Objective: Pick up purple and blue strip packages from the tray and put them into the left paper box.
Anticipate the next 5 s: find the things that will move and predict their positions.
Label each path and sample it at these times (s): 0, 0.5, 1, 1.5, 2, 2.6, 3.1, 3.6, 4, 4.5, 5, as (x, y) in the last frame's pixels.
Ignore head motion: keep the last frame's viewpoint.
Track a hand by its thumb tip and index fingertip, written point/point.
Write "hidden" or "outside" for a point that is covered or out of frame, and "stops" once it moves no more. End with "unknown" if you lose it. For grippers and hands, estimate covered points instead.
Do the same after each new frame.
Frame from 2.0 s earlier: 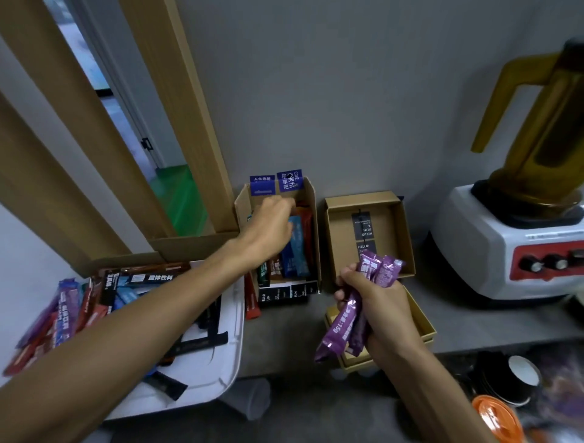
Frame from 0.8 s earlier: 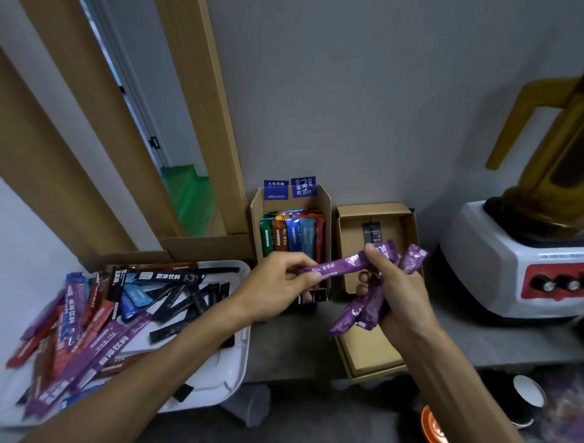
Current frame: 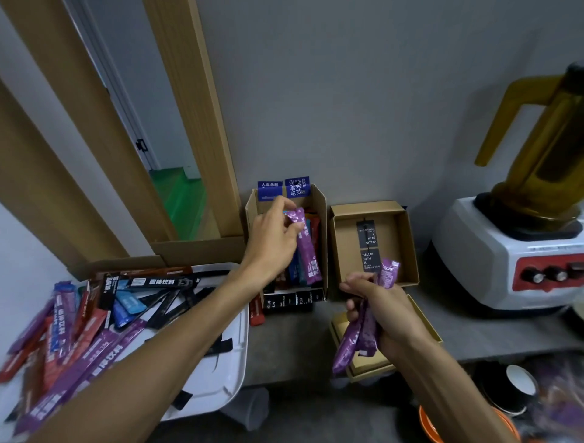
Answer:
purple stick packet: hidden hidden (345, 312) (329, 289) (279, 266) (287, 259) (299, 255) (293, 249) stops
purple stick packet: hidden hidden hidden hidden hidden hidden hidden hidden (359, 271) (286, 273) (259, 272)
bunch of purple stick packets: (365, 318) (371, 317) (374, 307) (379, 282) (356, 308) (355, 313) (364, 303) (368, 293) (378, 280) (366, 285) (344, 301)
left hand: (302, 218)/(298, 204) (311, 258)/(309, 227) (303, 267)/(305, 236) (317, 287)/(322, 300) (277, 246)/(277, 238) (290, 232)/(289, 219) (291, 269)/(293, 231) (285, 266)/(290, 229) (323, 289)/(322, 285) (274, 275)/(279, 260) (270, 257)/(255, 242)
right hand: (344, 283)/(342, 279) (350, 279)/(348, 276) (374, 264)/(352, 274) (375, 251)/(364, 247) (322, 288)/(320, 284) (328, 292)/(321, 286) (341, 269)/(332, 279) (361, 253)/(349, 275) (368, 242)/(356, 254) (337, 260)/(331, 266) (315, 290)/(310, 281)

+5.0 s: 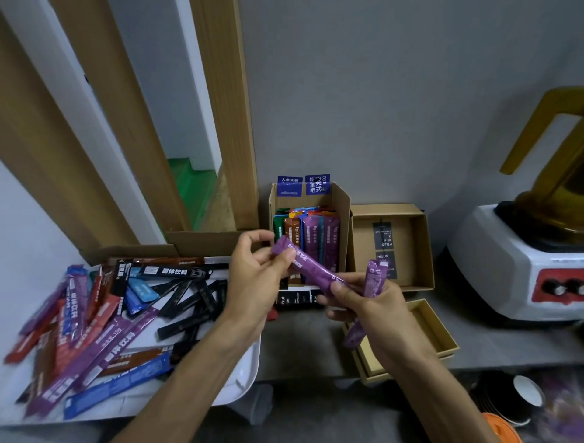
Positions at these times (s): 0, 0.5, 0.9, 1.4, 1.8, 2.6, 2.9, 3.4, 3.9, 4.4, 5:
purple stick packet: (309, 267) (316, 257) (321, 261) stops
bunch of purple stick packets: (367, 301) (371, 308) (378, 309) (374, 295) (364, 269) (288, 255) (284, 260) (309, 247) (283, 256) (282, 249) (282, 254)
left hand: (293, 253)/(278, 237) (310, 230)/(313, 227) (297, 222)/(308, 204) (321, 242)/(314, 227) (335, 252)/(333, 258) (297, 226)/(306, 223) (299, 238)/(299, 221) (289, 223)/(293, 224) (285, 284)/(261, 282) (282, 273)/(263, 268) (271, 296)/(257, 296)
right hand: (337, 289)/(332, 279) (347, 283)/(339, 286) (370, 267)/(359, 278) (396, 262)/(367, 270) (382, 268)/(367, 266) (327, 294)/(327, 281) (334, 300)/(333, 286) (314, 263)/(303, 260) (287, 245)/(286, 231) (288, 252)/(287, 242) (289, 275)/(290, 268)

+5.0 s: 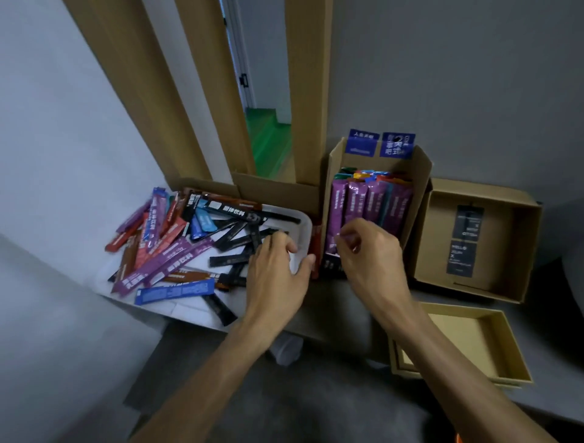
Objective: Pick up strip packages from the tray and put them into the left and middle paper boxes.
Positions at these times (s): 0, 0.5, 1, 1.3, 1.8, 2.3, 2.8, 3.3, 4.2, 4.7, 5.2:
purple stick packet: (152, 265) (152, 265) (155, 256) (97, 238) (165, 203) (140, 202) (124, 203) (108, 191) (165, 161) (303, 206) (380, 257)
bunch of assorted stick packets: hidden hidden (185, 254) (183, 240) (182, 245) (194, 211) (178, 207) (182, 199) (229, 196) (402, 223) (443, 235)
red stick packet: hidden hidden hidden hidden hidden hidden hidden (171, 200) (218, 191) (380, 223) (414, 240)
light blue stick packet: hidden hidden hidden hidden hidden hidden hidden (177, 158) (266, 164) (457, 166) (483, 166)
purple stick packet: (180, 260) (180, 260) (180, 260) (165, 266) (179, 274) hidden hidden hidden hidden hidden hidden
left hand: (312, 256)/(298, 251) (135, 278)/(134, 270) (144, 271)/(140, 249) (89, 256)/(82, 248) (160, 218)/(150, 207) (132, 216)/(126, 214) (124, 216)/(119, 216) (114, 207)/(109, 209) (175, 185)/(189, 179) (296, 222)/(299, 224) (372, 255)/(378, 255)
right hand: (337, 239)/(340, 232) (175, 296)/(168, 284) (172, 255)/(174, 264) (161, 241)/(185, 250) (176, 249)/(183, 259) (172, 210)/(196, 214) (151, 221)/(176, 221) (168, 202)/(173, 201) (203, 180)/(211, 184) (367, 206)/(378, 195) (404, 225)/(419, 209)

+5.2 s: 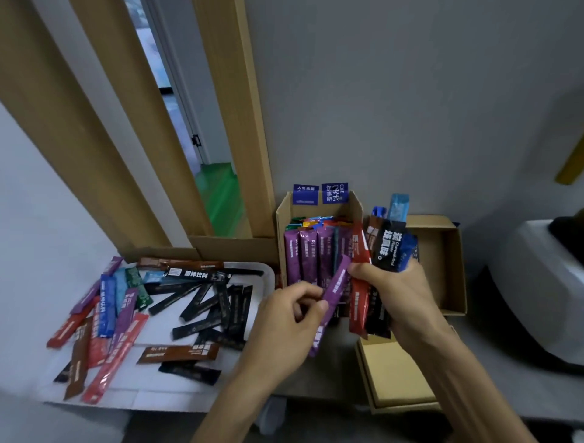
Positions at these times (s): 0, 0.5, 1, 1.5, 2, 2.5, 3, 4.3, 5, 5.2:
purple stick packet: (330, 301) (326, 248) (332, 250) (336, 262) stops
bunch of assorted stick packets: (381, 269) (429, 284) (430, 299) (423, 293) (427, 304) (427, 311) (425, 305) (426, 312) (449, 305) (459, 300)
red stick packet: (360, 279) (407, 291) (410, 306) (402, 289) (354, 296) (325, 270) (324, 271) (321, 261) stops
brown stick packet: (372, 236) (427, 251) (426, 262) (415, 285) (404, 308) (406, 310) (406, 302) (316, 265) (308, 266) (307, 264)
pale pink stick packet: hidden hidden hidden hidden hidden hidden hidden (406, 360) (423, 349) (430, 342)
dark blue stick packet: hidden hidden hidden hidden hidden hidden hidden (418, 271) (445, 264) (458, 259)
light blue stick packet: (398, 208) (458, 228) (456, 240) (448, 236) (451, 245) (448, 258) (449, 250) (450, 256) (480, 252) (496, 247)
left hand: (326, 299)/(331, 298) (340, 264)/(343, 258) (336, 274)/(334, 256) (396, 322)/(388, 320) (323, 293)/(323, 285) (329, 245)/(328, 232) (322, 291)/(316, 227) (316, 228)/(313, 215) (305, 299)/(299, 247) (303, 301)/(303, 236)
right hand: (348, 267)/(359, 250) (398, 277)/(410, 261) (398, 293)/(410, 272) (399, 285)/(398, 274) (392, 301)/(404, 282) (394, 307)/(408, 286) (395, 299)/(406, 280) (395, 300)/(406, 285) (417, 289)/(426, 277) (429, 284)/(438, 272)

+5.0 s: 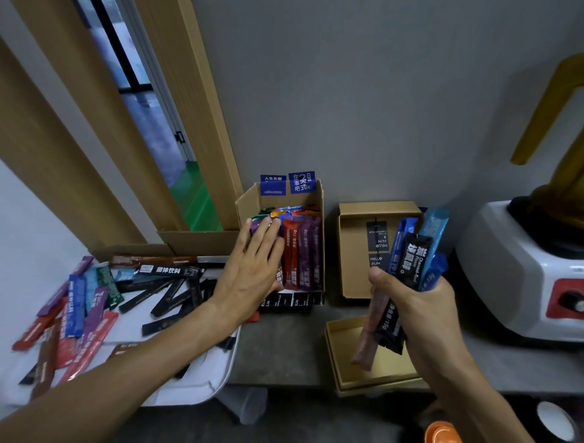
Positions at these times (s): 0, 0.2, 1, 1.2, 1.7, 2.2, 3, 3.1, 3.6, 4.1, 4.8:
bunch of assorted stick packets: (404, 286) (414, 281) (394, 252) (386, 262) (354, 307) (380, 309) (401, 310) (402, 309) (388, 315) (454, 301) (434, 240)
pale pink stick packet: (370, 329) (378, 322) (329, 284) (306, 282) (263, 294) (296, 259) (309, 260) (315, 247) stops
dark blue stick packet: (401, 247) (413, 240) (389, 216) (371, 223) (318, 290) (354, 283) (376, 281) (378, 281) (349, 297) (398, 277) (404, 280)
light blue stick packet: (433, 233) (447, 227) (434, 217) (426, 219) (358, 253) (392, 252) (418, 246) (423, 244) (386, 249) (469, 249) (430, 182)
left hand: (275, 289)/(267, 237) (274, 291)/(269, 226) (318, 317)/(323, 306) (281, 304)/(290, 297) (250, 277)/(257, 273) (310, 249)/(310, 223) (313, 278)/(311, 225) (316, 280)/(308, 221) (363, 254)/(366, 248) (364, 263)/(373, 264) (398, 263)/(403, 270)
right hand: (374, 272)/(385, 260) (385, 266)/(396, 255) (361, 235)/(376, 232) (349, 245)/(370, 239) (316, 314)/(332, 298) (348, 304)/(361, 291) (368, 297)/(373, 292) (370, 292)/(374, 288) (355, 307)/(357, 289) (418, 277)/(418, 277) (402, 240)/(409, 232)

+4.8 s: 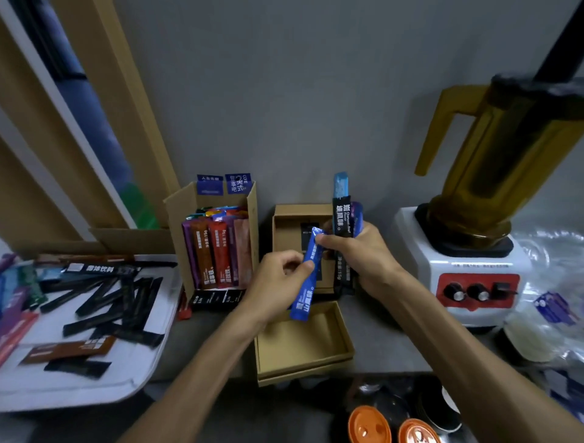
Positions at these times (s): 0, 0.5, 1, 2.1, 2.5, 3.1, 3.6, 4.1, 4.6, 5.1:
bunch of assorted stick packets: (344, 239) (390, 270) (383, 278) (376, 299) (391, 286) (391, 294) (391, 290) (381, 273) (367, 288) (368, 287)
dark blue stick packet: (308, 274) (332, 251) (337, 247) (330, 240) stops
light blue stick packet: (341, 187) (359, 227) (356, 239) (313, 237) (323, 251) (323, 246) (319, 238) stops
purple stick packet: hidden hidden (361, 316) (357, 328) (363, 322) (372, 314) (372, 295) (353, 275) (320, 255) (322, 254)
left hand: (312, 260)/(317, 266) (334, 247)/(333, 241) (340, 270)/(337, 226) (309, 222)/(312, 214) (317, 252)/(322, 253) (323, 251)/(322, 247) (327, 250)/(325, 254) (332, 288)/(337, 291) (293, 242)/(298, 228) (305, 234)/(305, 229)
right hand: (317, 239)/(324, 232) (365, 259)/(373, 251) (365, 261)/(366, 257) (346, 279)/(352, 280) (369, 265)/(375, 259) (378, 266)/(375, 277) (380, 261)/(368, 266) (371, 241)/(359, 237) (334, 273)/(333, 273) (339, 274)/(336, 275)

